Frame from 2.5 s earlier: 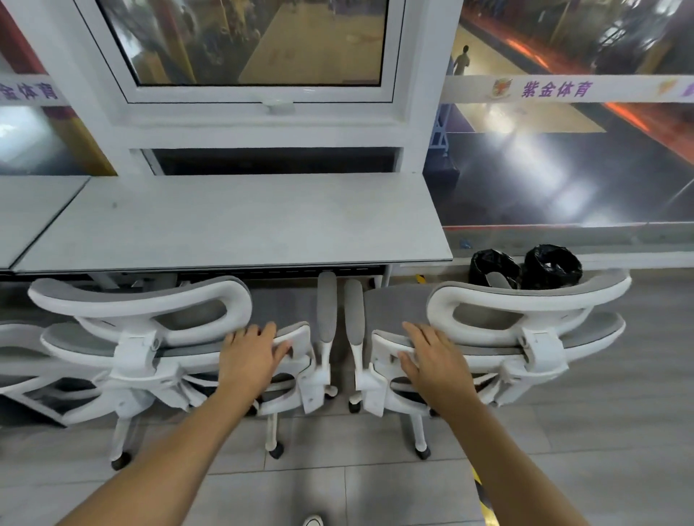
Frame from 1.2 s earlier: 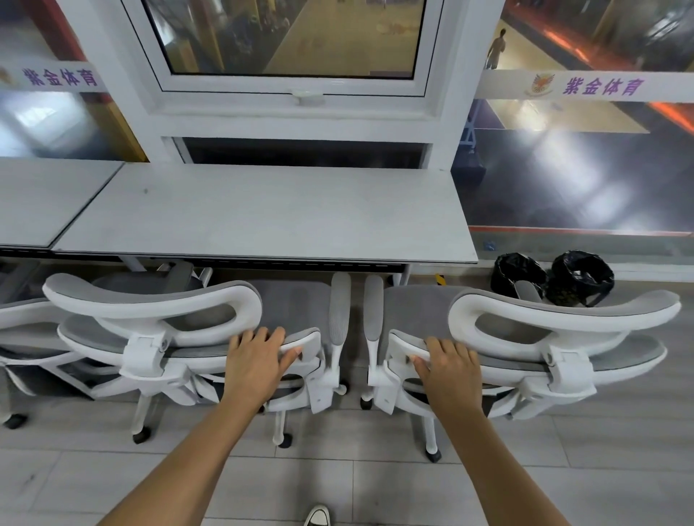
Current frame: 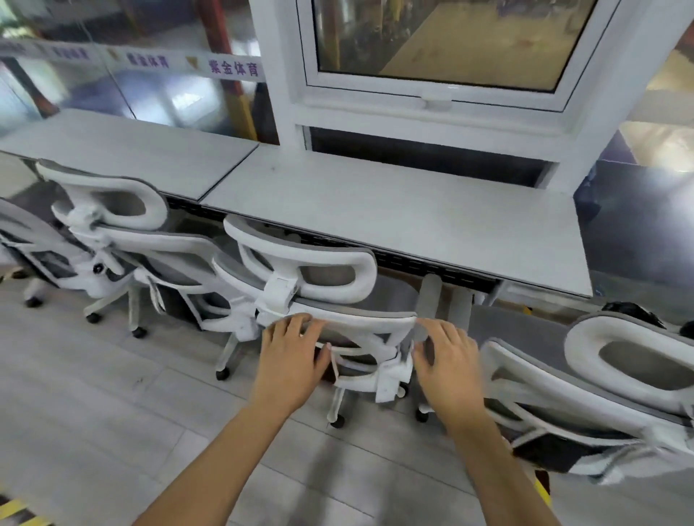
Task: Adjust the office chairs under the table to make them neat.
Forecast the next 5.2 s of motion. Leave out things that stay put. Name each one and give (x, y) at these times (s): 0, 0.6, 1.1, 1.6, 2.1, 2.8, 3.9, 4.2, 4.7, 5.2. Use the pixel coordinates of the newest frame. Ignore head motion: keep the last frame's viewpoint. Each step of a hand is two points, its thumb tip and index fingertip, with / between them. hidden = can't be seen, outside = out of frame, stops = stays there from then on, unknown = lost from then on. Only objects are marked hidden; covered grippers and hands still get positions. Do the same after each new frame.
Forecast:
white and grey office chair: (309, 309) (309, 309) (325, 311) (348, 323) (357, 327) (366, 336) (381, 342) (379, 338) (316, 325) (316, 325)
white and grey office chair: (146, 247) (146, 247) (146, 247) (135, 242) (123, 244) (124, 244) (125, 248) (120, 247) (151, 260) (151, 260)
left hand: (320, 346)/(316, 329) (100, 327)/(109, 317) (128, 255)/(138, 247) (168, 248)/(161, 240) (147, 246)/(143, 245) (146, 246)/(141, 242) (142, 251)/(139, 241) (127, 251)/(131, 236) outside outside
right hand: (414, 345)/(412, 324) (194, 310)/(195, 294) (199, 261)/(201, 249) (213, 269)/(225, 263) (216, 277)/(225, 266) (215, 269)/(227, 263) (213, 264)/(226, 260) (196, 256)/(205, 251) (34, 234)/(40, 218) outside

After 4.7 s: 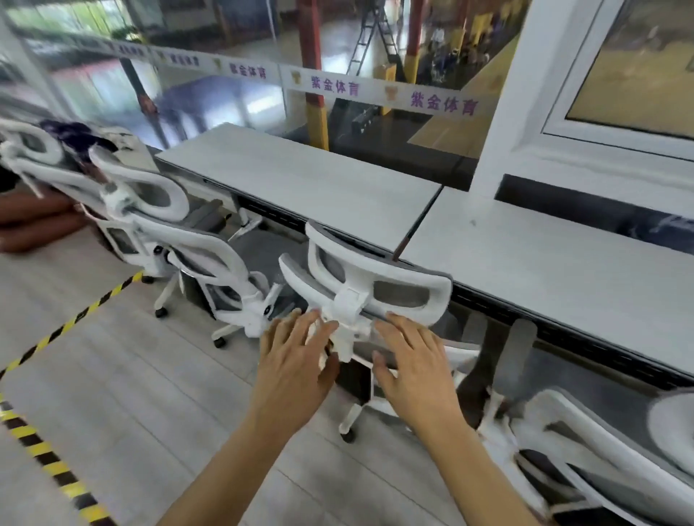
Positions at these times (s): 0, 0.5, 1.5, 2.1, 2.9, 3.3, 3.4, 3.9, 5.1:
white and grey office chair: (179, 241) (179, 241) (172, 237) (186, 242) (198, 246) (212, 249) stops
left hand: (331, 357)/(332, 326) (130, 341)/(135, 316) (101, 211)/(108, 198) (114, 216)/(124, 202) (119, 214)/(130, 198) (45, 202)/(61, 195) (20, 200)/(32, 191) outside (5, 151)/(20, 154)
right hand: (378, 353)/(378, 326) (179, 331)/(188, 308) (145, 227)/(167, 223) (150, 227)/(179, 233) (167, 230)/(192, 226) (102, 219)/(110, 208) (72, 210)/(80, 201) outside (25, 166)/(55, 174)

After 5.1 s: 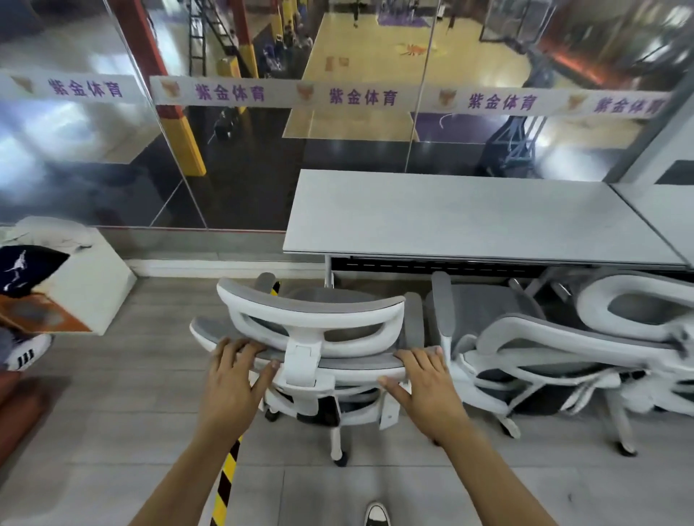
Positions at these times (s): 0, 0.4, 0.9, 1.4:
white and grey office chair: (309, 358) (320, 339) (324, 329) (322, 333)
left hand: (272, 364)/(264, 352) (284, 343)/(276, 337) (288, 334)/(279, 329) (281, 342)/(273, 324)
right hand: (383, 374)/(393, 357) (389, 350)/(397, 333) (390, 339)/(397, 322) (391, 342)/(399, 323)

